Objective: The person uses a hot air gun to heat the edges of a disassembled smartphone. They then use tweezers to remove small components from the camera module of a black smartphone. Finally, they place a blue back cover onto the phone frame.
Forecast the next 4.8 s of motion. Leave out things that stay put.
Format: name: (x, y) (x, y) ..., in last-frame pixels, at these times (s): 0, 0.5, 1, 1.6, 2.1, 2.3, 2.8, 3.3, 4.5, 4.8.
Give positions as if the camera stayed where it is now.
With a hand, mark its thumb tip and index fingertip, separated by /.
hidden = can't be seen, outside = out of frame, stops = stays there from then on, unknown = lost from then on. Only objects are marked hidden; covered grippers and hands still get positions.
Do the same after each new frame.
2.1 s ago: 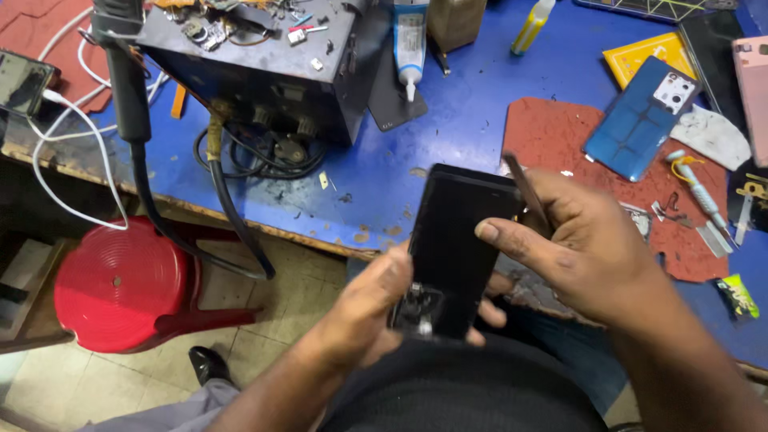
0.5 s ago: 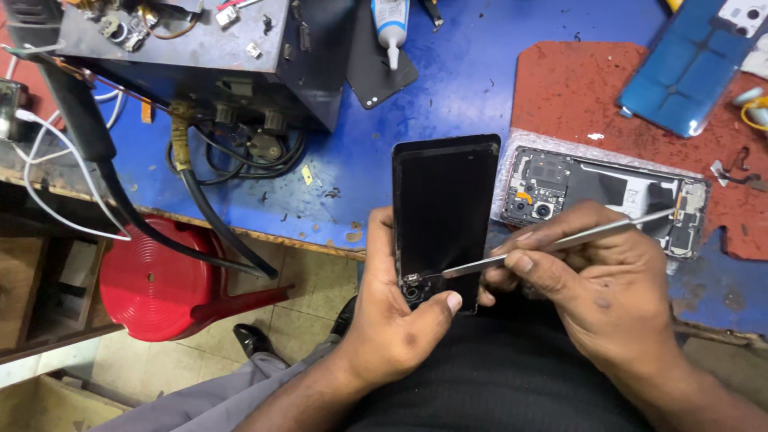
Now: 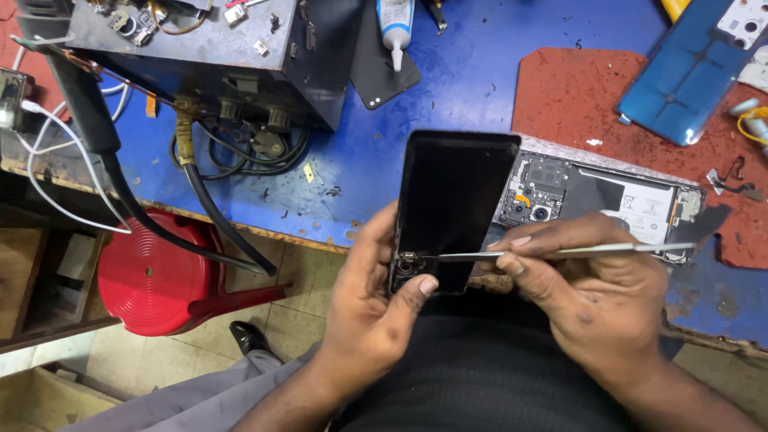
black phone back cover: (451, 214) (460, 219) (455, 205) (448, 199) (436, 184) (429, 183) (428, 188) (425, 191) (419, 203) (419, 212)
metal tweezers: (564, 251) (550, 234) (545, 239) (547, 227) (543, 212) (551, 219) (550, 216) (547, 217) (458, 247) (459, 249)
left hand: (430, 280)/(407, 203) (437, 275)/(395, 191) (427, 264)/(411, 241) (432, 256)/(416, 233) (435, 237)/(415, 224) (428, 236)/(412, 219) (421, 237)/(413, 220) (411, 232)/(415, 227) (393, 253)/(411, 236) (400, 247)/(411, 239)
right hand: (515, 261)/(525, 247) (521, 242)/(520, 236) (515, 254)/(518, 242) (511, 239)/(514, 227) (508, 223)/(514, 212) (505, 231)/(519, 217) (503, 227)/(513, 216) (499, 232)/(508, 217) (488, 266)/(478, 242) (480, 266)/(478, 245)

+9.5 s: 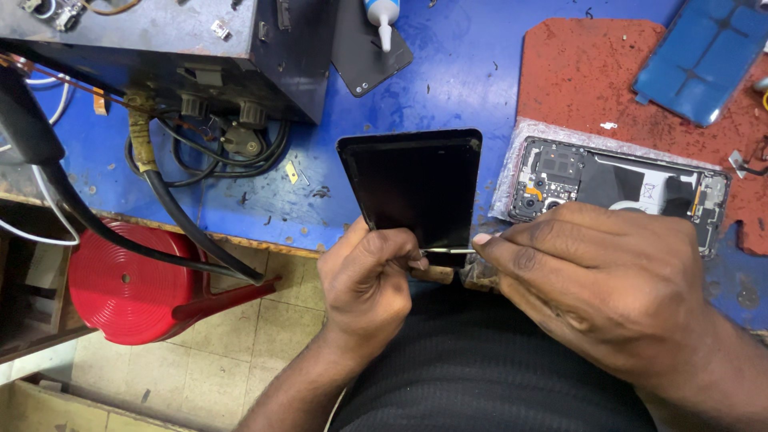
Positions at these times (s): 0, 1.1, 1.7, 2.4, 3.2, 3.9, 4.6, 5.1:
black phone back cover: (415, 198) (427, 183) (434, 178) (435, 190) (434, 163) (438, 170) (437, 176) (432, 177)
metal tweezers: (464, 251) (469, 229) (467, 233) (466, 242) (470, 225) (459, 238) stops
left hand: (394, 243)/(415, 244) (408, 237)/(425, 212) (407, 242)/(427, 212) (411, 244)/(427, 227) (385, 253)/(434, 203) (388, 251)/(422, 219) (390, 253)/(419, 230) (387, 253)/(415, 232)
right hand: (485, 274)/(488, 249) (497, 242)/(489, 221) (486, 247)/(488, 233) (488, 259)/(487, 237) (495, 241)/(488, 218) (480, 251)/(476, 235) (476, 258)/(475, 238) (478, 258)/(474, 238)

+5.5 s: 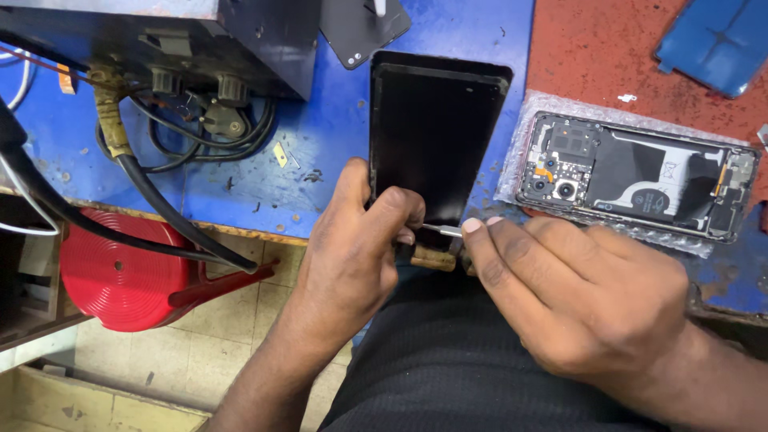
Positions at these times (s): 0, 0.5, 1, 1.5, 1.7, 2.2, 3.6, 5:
black phone back cover: (430, 151) (427, 153) (423, 151) (401, 145) (434, 133) (442, 286) (423, 321) (430, 347)
metal tweezers: (454, 230) (455, 229) (454, 229) (511, 206) (613, 358) (472, 422) (472, 390) (455, 388)
small black camera bracket: hidden hidden hidden (384, 219) (394, 219) (367, 335) (379, 256) (392, 268)
left hand: (382, 233)/(414, 211) (386, 231)/(411, 215) (384, 231)/(406, 216) (391, 226)/(398, 175) (413, 251)/(395, 103) (358, 356)/(498, 136) (371, 323)/(385, 162) (384, 322)/(396, 185)
right hand: (478, 247)/(473, 223) (481, 247)/(475, 226) (476, 248)/(474, 228) (532, 222)/(531, 194) (545, 268)/(531, 203) (448, 330)/(405, 296) (423, 305)/(424, 274) (420, 293)/(429, 264)

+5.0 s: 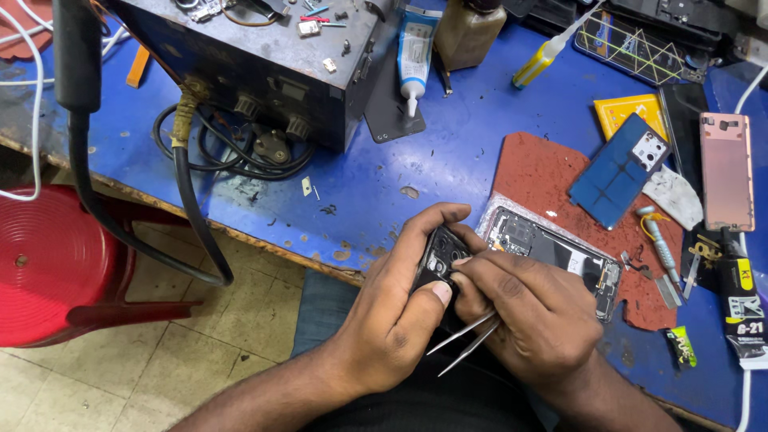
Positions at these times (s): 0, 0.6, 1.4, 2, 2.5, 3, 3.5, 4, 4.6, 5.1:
black phone back cover: (462, 306) (460, 310) (472, 318) (454, 295) (443, 286) (455, 298) (419, 260) (385, 197) (405, 208) (405, 208)
metal tweezers: (472, 336) (496, 326) (551, 283) (561, 233) (558, 225) (555, 217) (709, 199) (715, 206) (657, 250) (610, 276)
small black camera bracket: (444, 256) (445, 261) (463, 263) (466, 238) (457, 249) (470, 232) (589, 202) (598, 206) (559, 247) (531, 246)
left hand: (434, 288)/(459, 208) (435, 290)/(458, 213) (427, 293)/(457, 222) (444, 254)/(454, 218) (436, 244)/(443, 203) (440, 251)/(447, 222) (398, 218)/(398, 173) (370, 181)/(342, 139) (535, 258)/(528, 249) (537, 261)/(515, 267)
right hand: (455, 276)/(468, 256) (467, 270)/(476, 255) (497, 252)/(508, 244) (502, 236)/(497, 227) (468, 260)/(476, 234) (502, 225)/(504, 215) (620, 204)/(621, 198) (630, 217)/(628, 209) (590, 258)/(590, 250) (546, 265)/(552, 259)

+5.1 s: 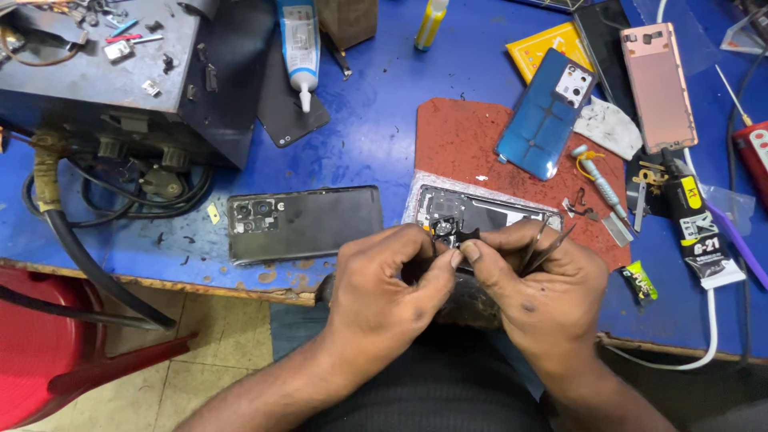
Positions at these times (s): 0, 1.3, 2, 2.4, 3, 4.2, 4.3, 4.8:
metal tweezers: (542, 248) (538, 260) (517, 285) (529, 263) (546, 252) (518, 369) (481, 372) (469, 376)
small black camera bracket: (450, 235) (449, 247) (434, 259) (441, 250) (453, 236) (460, 283) (449, 289) (438, 286)
left hand: (452, 255)/(431, 266) (441, 272)/(431, 276) (434, 281)/(423, 279) (441, 272)/(433, 266) (440, 260)/(428, 265) (412, 266)/(425, 268) (394, 269)/(419, 279) (411, 275)/(412, 288)
right hand: (475, 250)/(481, 242) (476, 268)/(482, 247) (456, 280)/(456, 262) (465, 267)/(466, 245) (479, 262)/(481, 244) (488, 287)/(492, 277) (490, 287)/(476, 281) (465, 300)/(454, 291)

